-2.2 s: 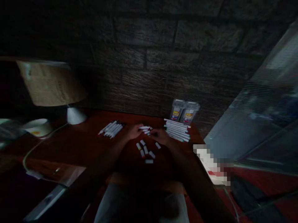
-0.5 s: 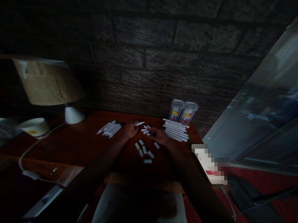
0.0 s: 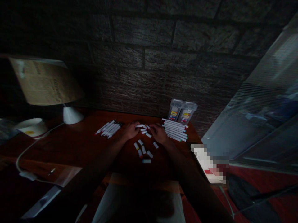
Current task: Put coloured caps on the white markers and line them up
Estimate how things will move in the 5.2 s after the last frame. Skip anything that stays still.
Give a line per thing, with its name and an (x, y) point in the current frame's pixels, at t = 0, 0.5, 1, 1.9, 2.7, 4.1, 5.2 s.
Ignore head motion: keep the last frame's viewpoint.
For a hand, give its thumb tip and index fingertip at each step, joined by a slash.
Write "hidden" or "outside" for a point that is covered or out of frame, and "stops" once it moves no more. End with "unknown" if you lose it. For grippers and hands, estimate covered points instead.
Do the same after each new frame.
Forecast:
white marker cap with coloured end: (148, 127) (149, 128) (150, 129) (156, 124) (151, 126) hidden hidden
left hand: (139, 128)/(141, 127) (140, 129)/(143, 128) (140, 129)/(143, 128) (141, 129)/(143, 128) (142, 130)/(144, 130) (142, 130)/(144, 129) (144, 130)/(147, 129)
right hand: (150, 128)/(148, 127) (150, 130)/(147, 130) (148, 132)/(147, 128) (152, 125)/(154, 121) (150, 125)/(150, 125) (151, 131)/(150, 132) (149, 128)/(149, 127)

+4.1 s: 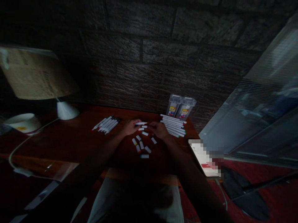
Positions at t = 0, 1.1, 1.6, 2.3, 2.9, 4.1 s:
white marker: (140, 123) (141, 124) (141, 124) (137, 116) (134, 116) (127, 111)
bunch of loose marker caps: (142, 145) (142, 145) (142, 145) (141, 139) (138, 127) (140, 129)
left hand: (140, 126)/(142, 125) (142, 126)/(145, 125) (145, 125)/(149, 122) (138, 117)/(139, 114) (135, 116)/(136, 115) (128, 112)/(127, 110)
right hand: (149, 127)/(148, 128) (147, 124)/(147, 123) (145, 123)/(148, 120) (132, 153)/(134, 130) (134, 130)/(135, 120) unknown

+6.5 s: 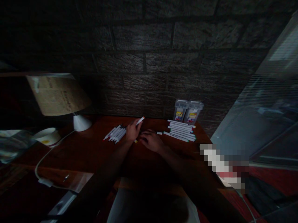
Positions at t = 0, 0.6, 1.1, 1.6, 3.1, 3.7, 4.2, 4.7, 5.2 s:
white marker: (140, 121) (119, 116) (119, 119) (135, 119) (144, 121) (146, 123) (147, 128) stops
left hand: (141, 122)/(142, 120) (117, 113)/(121, 114) (114, 114)/(119, 111) (131, 114)/(132, 115) (142, 117)/(143, 118) (140, 115)/(149, 121) (141, 120)/(143, 124) (146, 123)/(142, 131) (144, 121)/(146, 118)
right hand: (141, 140)/(140, 138) (146, 134)/(145, 134) (129, 133)/(127, 132) (151, 125)/(151, 124) (152, 123)/(152, 125) (150, 127)/(148, 127) (148, 129)/(147, 129) (147, 131)/(148, 132) (147, 131)/(146, 129)

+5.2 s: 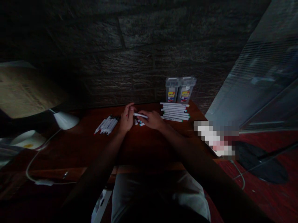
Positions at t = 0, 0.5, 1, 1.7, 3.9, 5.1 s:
white marker: (140, 115) (140, 116) (140, 116) (141, 117) (153, 112) (155, 114)
left hand: (132, 108)/(135, 104) (137, 109)/(138, 112) (137, 110)/(137, 116) (137, 110)/(138, 116) (143, 114)/(143, 114) (145, 117)/(145, 118)
right hand: (138, 117)/(137, 116) (138, 118)/(139, 119) (139, 118)/(139, 118) (136, 119)/(141, 121) (154, 94)/(151, 108) (153, 96)/(152, 110)

